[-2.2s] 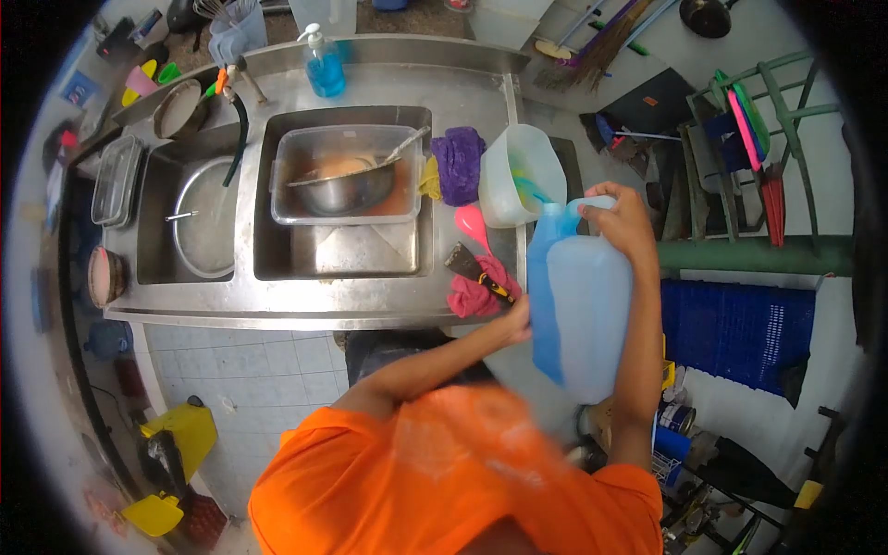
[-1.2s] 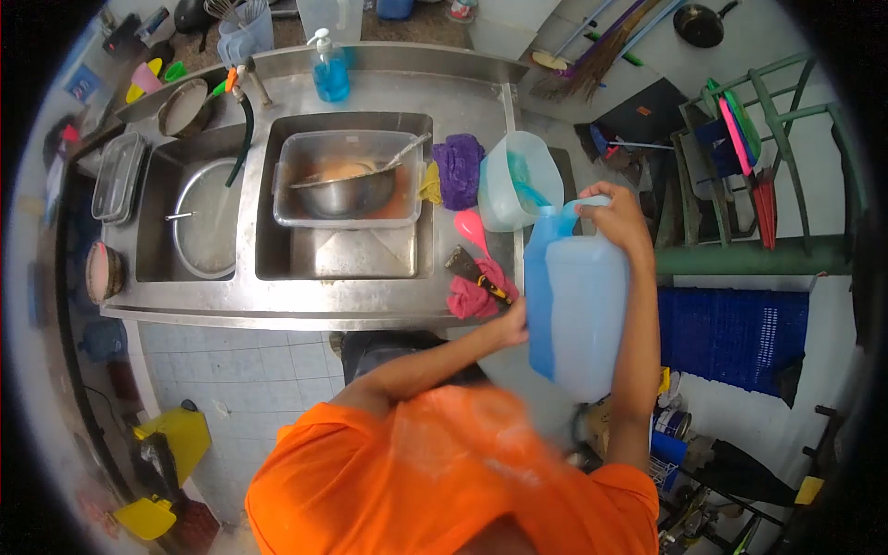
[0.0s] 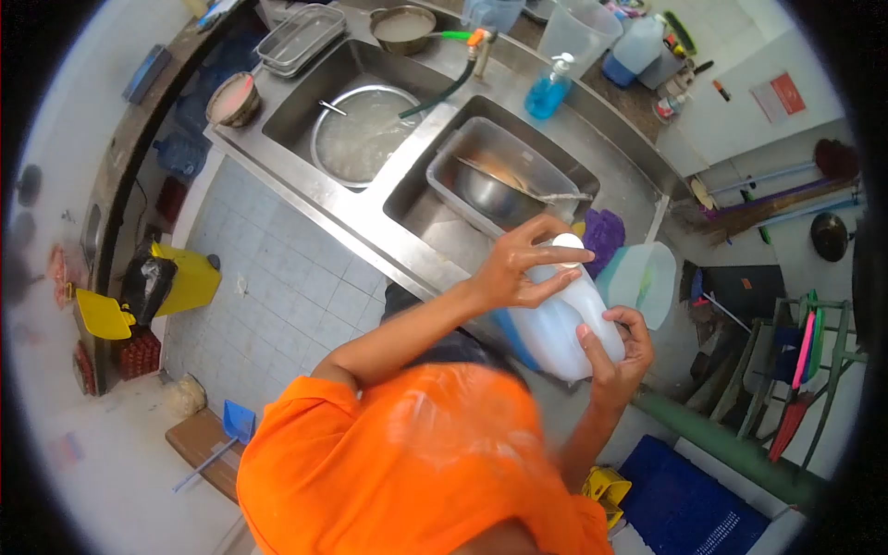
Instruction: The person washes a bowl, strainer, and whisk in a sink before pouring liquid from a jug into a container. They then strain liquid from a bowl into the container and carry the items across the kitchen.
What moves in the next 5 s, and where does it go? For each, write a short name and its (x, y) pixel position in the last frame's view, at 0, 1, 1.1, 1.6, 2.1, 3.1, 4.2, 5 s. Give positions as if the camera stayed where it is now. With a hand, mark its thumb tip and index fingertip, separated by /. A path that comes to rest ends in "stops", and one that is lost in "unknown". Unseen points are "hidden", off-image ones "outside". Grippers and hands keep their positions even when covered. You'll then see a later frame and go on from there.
plastic jug of blue detergent: (558, 314) (538, 141) (562, 126) (617, 127) stops
wire skimmer strainer: (337, 111) (337, 111) (337, 111) (337, 111) (337, 111) (337, 111) (357, 108) (344, 123)
yellow sponge: hidden hidden hidden hidden hidden (657, 240) (351, 141) (346, 124)
left hand: (571, 274)/(588, 254) (494, 29)/(491, 10) (485, 37)/(482, 24) (468, 42)/(479, 35) (462, 34)/(488, 30) (340, 167)/(348, 153) (333, 135)/(331, 131) (333, 125)/(341, 133)
right hand: (589, 329)/(610, 317) (584, 124)/(608, 127) (601, 109)/(621, 109) (655, 130)/(658, 118) (695, 205)/(699, 213) (653, 232)/(652, 230) (365, 131)/(357, 144) (334, 123)/(334, 132)

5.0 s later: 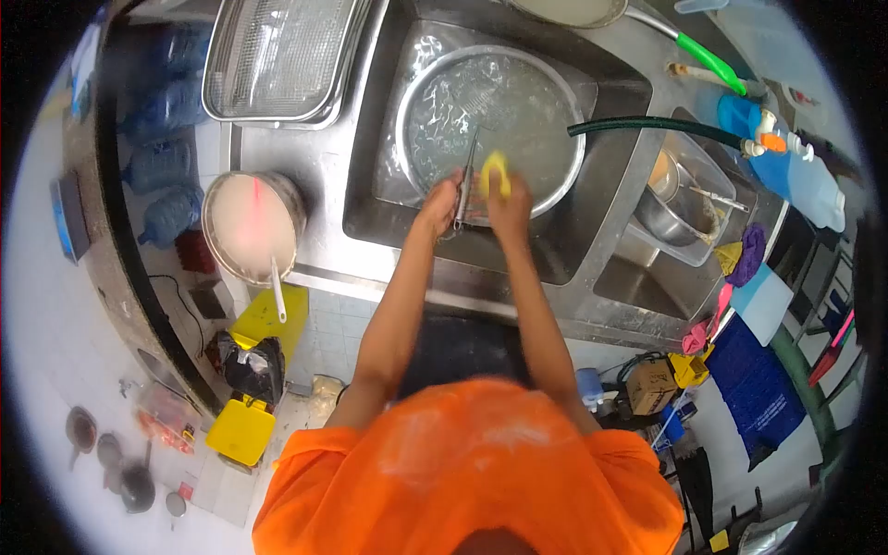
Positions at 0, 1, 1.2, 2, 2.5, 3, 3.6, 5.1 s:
wire skimmer strainer: (472, 155) (460, 157) (459, 155) (437, 138) (421, 156) (423, 144) (413, 154) hidden
yellow sponge: (494, 173) (449, 234) (455, 237) (400, 157) (501, 66) (503, 98) (504, 141) (524, 217)
left hand: (459, 168)/(477, 176) (443, 186)/(458, 190) (449, 178)/(449, 182) (395, 211)/(405, 238) (387, 226)/(394, 248) (399, 212)/(398, 225) (404, 225)/(408, 233) (519, 175)/(527, 188)
right hand: (478, 183)/(475, 187) (454, 226)/(451, 218) (465, 216)/(462, 211) (404, 161)/(407, 158) (465, 83)/(467, 81) (477, 201)/(474, 185) (512, 151)/(514, 139) (538, 229)/(536, 220)

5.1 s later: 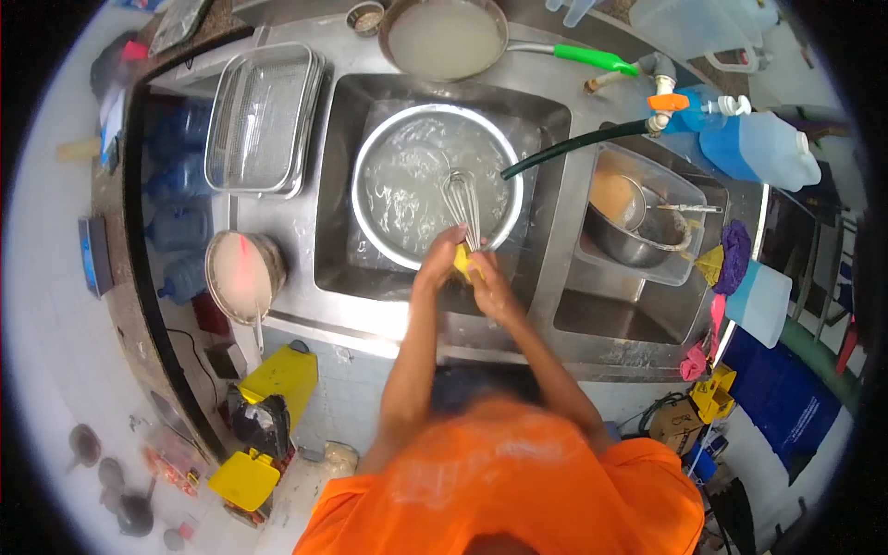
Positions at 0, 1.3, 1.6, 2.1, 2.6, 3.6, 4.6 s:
metal whisk: (465, 215) (506, 167) (496, 187) (464, 212) (492, 193) (461, 188) outside
yellow sponge: (463, 259) hidden (490, 266) stops
left hand: (458, 222)/(471, 234) (512, 171)/(506, 176) (504, 168)/(509, 172) (472, 208)/(466, 218) (488, 195)/(491, 200) (460, 217)/(455, 210) (426, 247)/(418, 232)
right hand: (476, 268)/(477, 261) (654, 111)/(653, 97) (643, 132)/(663, 116) (472, 153)/(465, 161) (528, 155)/(511, 145) (488, 170)/(488, 172) unknown

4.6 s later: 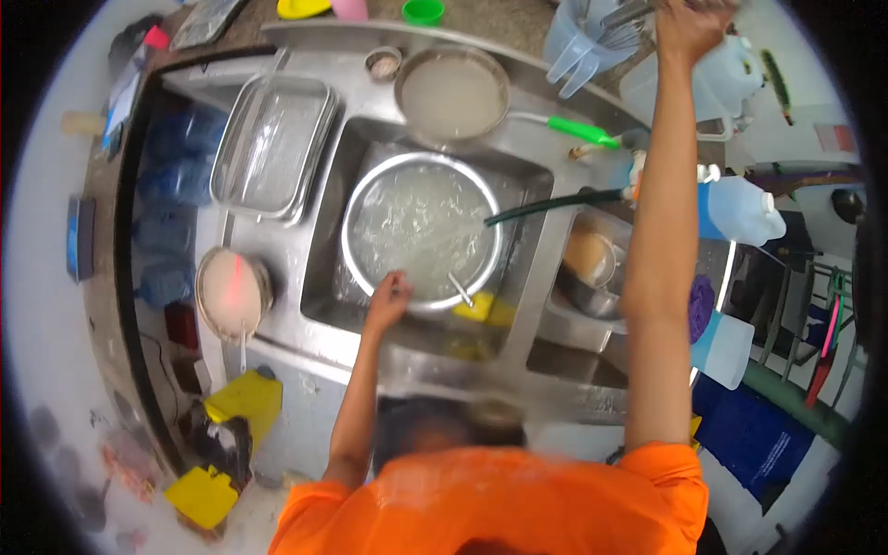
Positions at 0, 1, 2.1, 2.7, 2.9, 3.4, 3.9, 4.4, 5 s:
large steel bowl: (422, 230) (422, 230) (422, 230) (422, 230) (422, 230) (421, 232) (437, 239) stops
wire skimmer strainer: (458, 286) (412, 265) (420, 287) (258, 214) (248, 179) stops
metal whisk: (633, 14) (619, 32) stops
left hand: (409, 289)/(403, 275) (414, 284)/(415, 291) (408, 295)/(409, 294) (270, 249)/(268, 251) (248, 197)/(247, 210) (359, 256)/(346, 244) (366, 260)/(348, 251) stops
right hand: outside (485, 218)/(493, 210) (477, 222)/(478, 221) (482, 239)/(486, 236) (463, 256)/(465, 251) (454, 311)/(464, 299) (468, 260)/(463, 244) (419, 237)/(424, 221) (420, 269)/(422, 256)

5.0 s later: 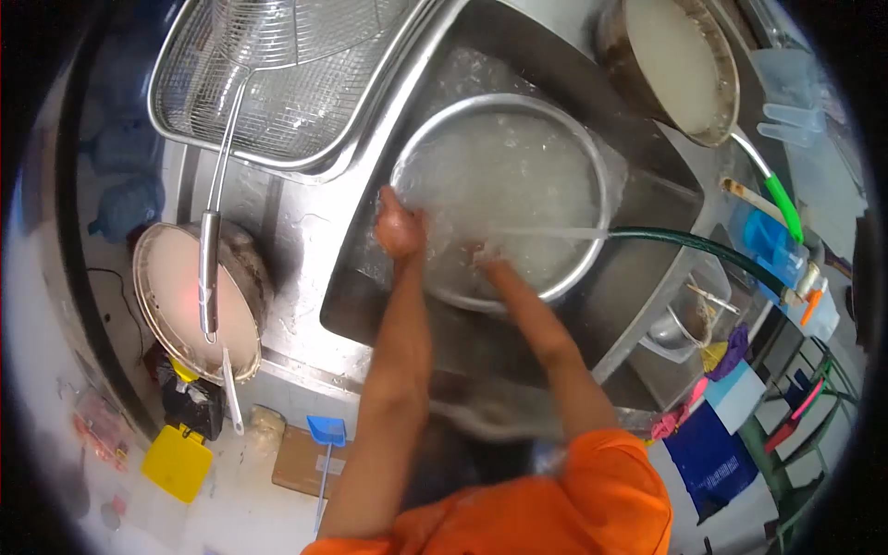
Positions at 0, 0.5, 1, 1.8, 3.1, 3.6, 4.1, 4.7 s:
large steel bowl: (498, 201) (503, 199) (500, 199) (499, 198) (500, 204) (509, 261) (514, 286) (513, 223)
yellow sponge: hidden hidden hidden (566, 118) (584, 295) (593, 372) (653, 394) (596, 362)
left hand: (414, 213)/(393, 197) (420, 203)/(398, 187) (416, 208)/(391, 180) (419, 197)/(396, 185) (413, 201)/(385, 189) (432, 214)/(424, 208) (416, 222)/(404, 218) (506, 335)/(503, 299)
right hand: (472, 232)/(475, 214) (493, 281)/(505, 276) (562, 205)/(565, 200) (560, 143)/(563, 117) (593, 268)/(599, 276) (608, 332)/(598, 347) (672, 358)/(663, 365) (611, 322)/(595, 335)

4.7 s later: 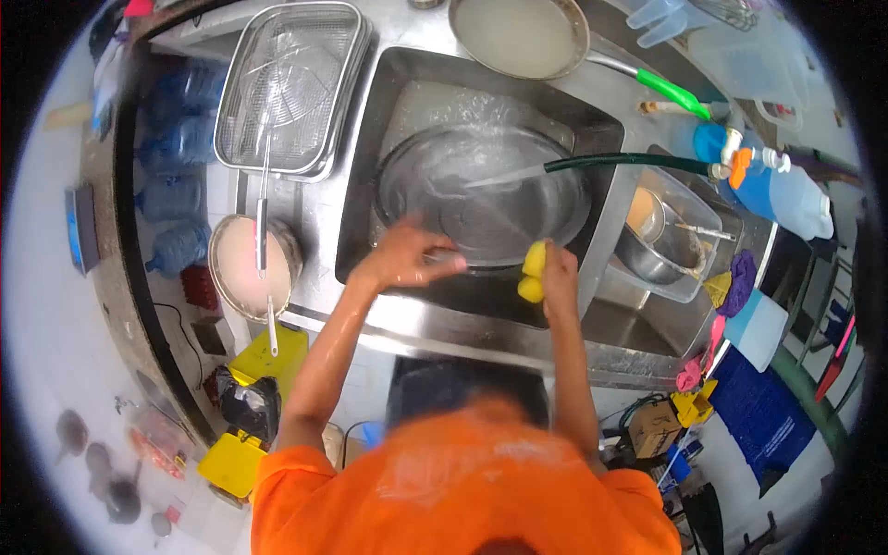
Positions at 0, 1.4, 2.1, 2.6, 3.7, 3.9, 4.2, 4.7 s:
large steel bowl: (481, 197) (442, 196) (481, 233) (478, 229) (451, 251) (473, 234) (471, 231) (459, 216)
yellow sponge: (533, 272) (511, 266) (466, 163) (481, 109) (530, 210) (461, 292) (548, 284) (605, 293)
left hand: (447, 255)/(444, 232) (380, 266)/(413, 265) (421, 294)/(416, 323) (403, 315)/(395, 337) (377, 309)/(393, 296) (400, 262)/(417, 263) (390, 248)/(406, 237) (371, 204)/(376, 196)
right hand: (548, 242)/(538, 256) (517, 268)/(518, 247) (477, 170)/(472, 154) (510, 126)/(497, 121) (541, 237)/(535, 215) (502, 309)/(493, 301) (545, 293)/(545, 282) (607, 302)/(609, 297)

